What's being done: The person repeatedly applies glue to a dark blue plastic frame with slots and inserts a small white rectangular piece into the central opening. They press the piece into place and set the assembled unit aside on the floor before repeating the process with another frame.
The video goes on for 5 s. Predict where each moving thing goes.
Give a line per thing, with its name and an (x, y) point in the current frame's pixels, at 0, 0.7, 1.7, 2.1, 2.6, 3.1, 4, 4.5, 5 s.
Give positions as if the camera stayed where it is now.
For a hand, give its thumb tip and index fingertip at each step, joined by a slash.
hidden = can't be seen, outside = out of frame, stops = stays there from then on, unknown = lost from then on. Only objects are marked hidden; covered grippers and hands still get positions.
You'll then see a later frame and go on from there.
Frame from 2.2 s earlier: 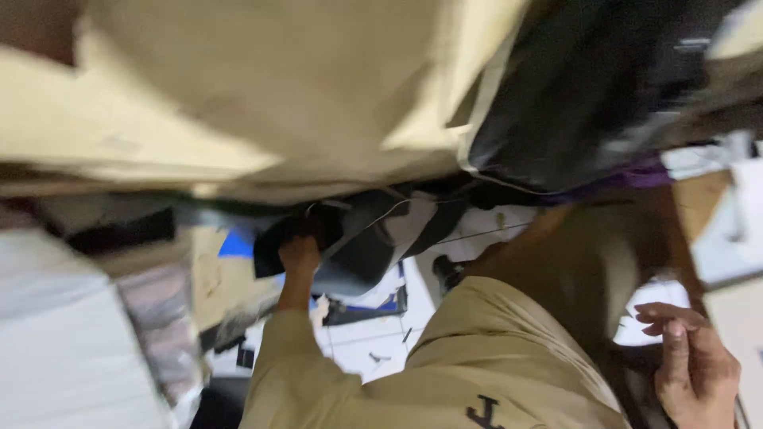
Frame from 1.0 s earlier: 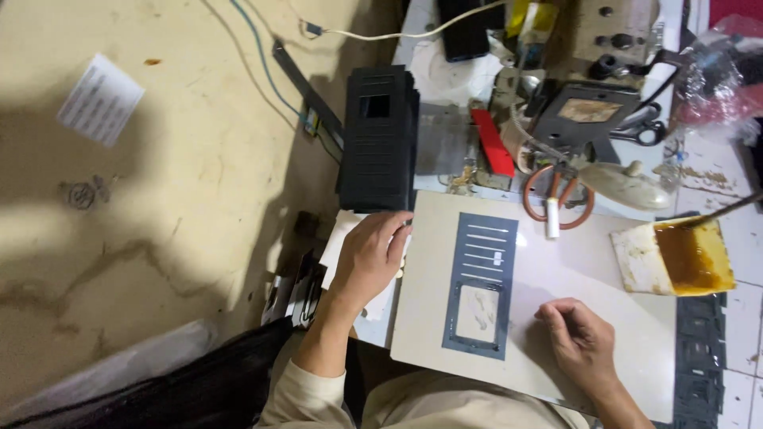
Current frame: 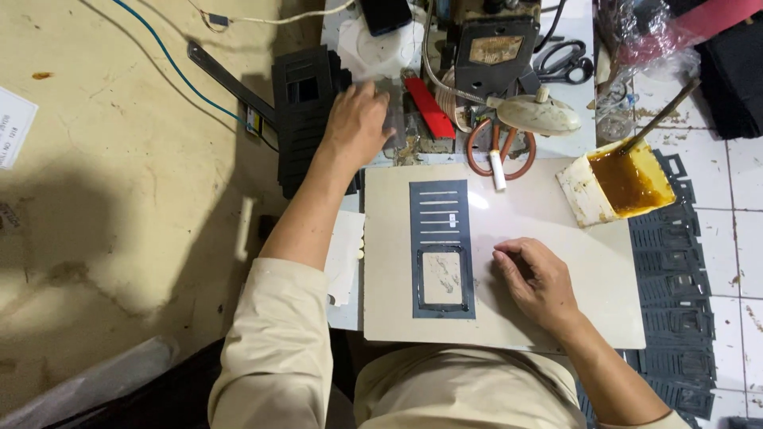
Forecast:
small clear plastic sheet: hidden hidden (414, 132) (411, 144) (419, 144) (506, 236) (464, 317) (459, 276) (457, 276)
left hand: (391, 132)/(384, 105) (384, 132)/(387, 107) (409, 144)/(400, 122) (416, 144)/(399, 132) (378, 127)/(375, 131) (378, 175)/(381, 144) (440, 318)/(440, 321) (438, 279)/(432, 290) (439, 276)/(430, 288)
right hand: (500, 256)/(501, 249) (493, 263)/(495, 256) (432, 142)/(426, 144) (420, 127)/(414, 133) (430, 129)/(424, 132) (540, 229)/(542, 219) (497, 323)/(498, 320) (483, 279)/(488, 276) (482, 277)/(486, 272)

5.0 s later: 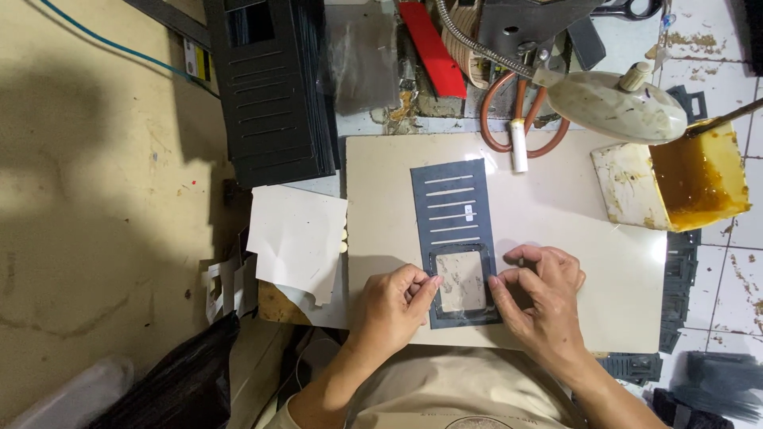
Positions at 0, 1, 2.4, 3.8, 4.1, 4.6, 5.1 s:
dark blue slotted frame: (455, 243) (455, 243) (455, 243) (455, 243) (455, 243) (455, 249) (443, 288)
small clear plastic sheet: (463, 282) (462, 284) (463, 298) (460, 288) (453, 292) (454, 314) (455, 336)
left hand: (441, 282)/(428, 293) (442, 281)/(425, 293) (446, 297)/(441, 260) (430, 347)/(439, 320) (435, 348)/(436, 323) (439, 351)/(438, 325) (424, 373)/(433, 353)
right hand: (492, 285)/(498, 281) (491, 286)/(499, 282) (451, 254)/(489, 208) (453, 318)/(463, 255) (439, 285)/(449, 214) (407, 284)/(404, 227) (508, 295)/(502, 261)

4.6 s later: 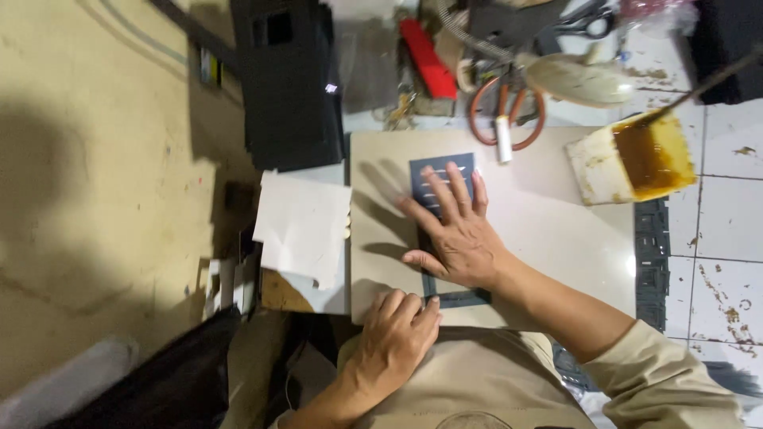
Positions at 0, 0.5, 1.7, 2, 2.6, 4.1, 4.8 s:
dark blue slotted frame: (448, 231) (442, 268) (658, 323) (575, 279) (515, 268) (552, 256) (543, 260)
small clear plastic sheet: (450, 286) (452, 306) hidden hidden hidden hidden hidden
left hand: (438, 325)/(436, 299) (424, 343)/(432, 326) (512, 247)/(503, 249) (510, 255)/(502, 257) (489, 253)/(483, 257) (500, 253)/(499, 255) (504, 250)/(502, 254)
right hand: (405, 259)/(402, 206) (498, 265)/(491, 230) (680, 331)/(679, 328) (602, 290)/(601, 286) (529, 279)/(527, 272) (578, 268)/(580, 263) (570, 272)/(570, 266)

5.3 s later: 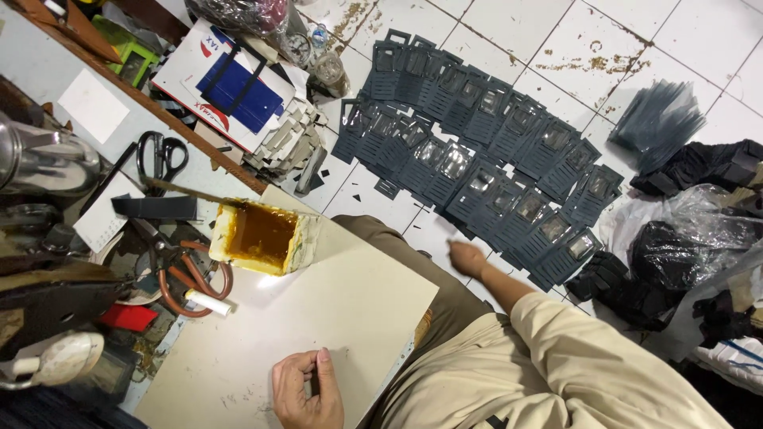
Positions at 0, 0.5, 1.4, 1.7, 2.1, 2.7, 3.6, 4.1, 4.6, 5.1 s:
dark blue slotted frame: hidden hidden (127, 392) (117, 410) outside (312, 395) (284, 409) (283, 405) (282, 400) (276, 364)
white glue applicator stick: (209, 303) (209, 303) (239, 339) (244, 273) (248, 237) (260, 241) (257, 389) (261, 387) (284, 421) (245, 418)
left hand: (324, 350)/(322, 356) (323, 342)/(322, 332) (170, 400)/(137, 395) (150, 422)/(134, 410) outside (286, 424)/(252, 418) (306, 417)/(258, 424) (308, 412)/(258, 420) (305, 409)/(250, 422) (246, 349)/(188, 357)
right hand: (454, 249)/(454, 245) (486, 196)/(485, 196) (271, 317)/(256, 309) (263, 248)/(257, 227) (259, 223)/(241, 203) (261, 212)/(241, 196) (283, 355)/(270, 350) (286, 355)/(273, 345) (324, 380)/(294, 381) (279, 374)/(252, 382)

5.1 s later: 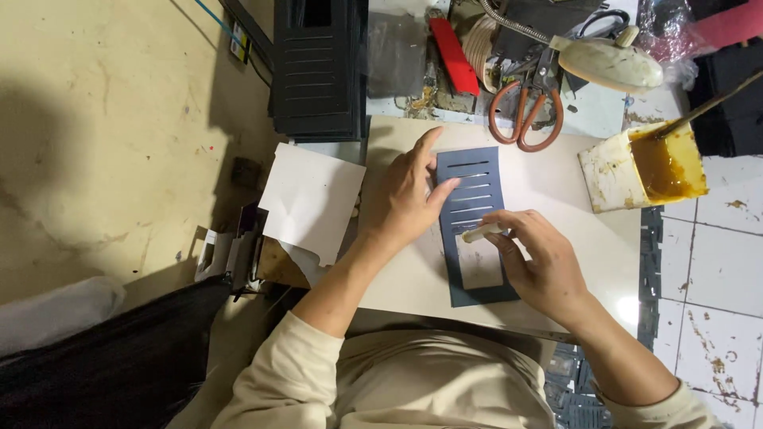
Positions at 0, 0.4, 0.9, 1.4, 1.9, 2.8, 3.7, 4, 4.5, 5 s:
dark blue slotted frame: (476, 225) (475, 222) (474, 218) (479, 219) (514, 253) (498, 245) (499, 239) (500, 242) (589, 323) (491, 263)
white glue applicator stick: (482, 232) (461, 226) (465, 278) (689, 185) (683, 161) (461, 214) (439, 261) (550, 229) (688, 145) (714, 166)
left hand: (456, 184)/(439, 129) (450, 193)/(436, 134) (450, 191)/(432, 132) (454, 177)/(453, 149) (537, 211)/(556, 185) (417, 238)/(419, 208) (421, 238)/(421, 204) (421, 238)/(421, 210) (524, 299)/(566, 286) (458, 193)/(461, 166)
right hand: (497, 237)/(489, 216) (473, 233)/(465, 214) (477, 288)/(464, 266) (681, 203)/(686, 182) (694, 157)/(694, 140) (477, 219)/(470, 197) (450, 268)/(440, 247) (570, 244)/(559, 221) (698, 147)/(703, 126) (735, 158)/(732, 135)

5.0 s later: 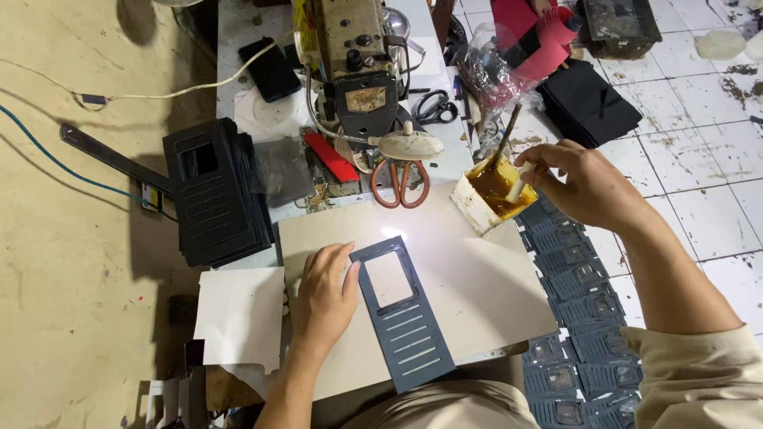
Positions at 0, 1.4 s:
white glue applicator stick: (520, 184) (366, 265)
right hand: (527, 175)/(519, 159) (373, 264)/(364, 250)

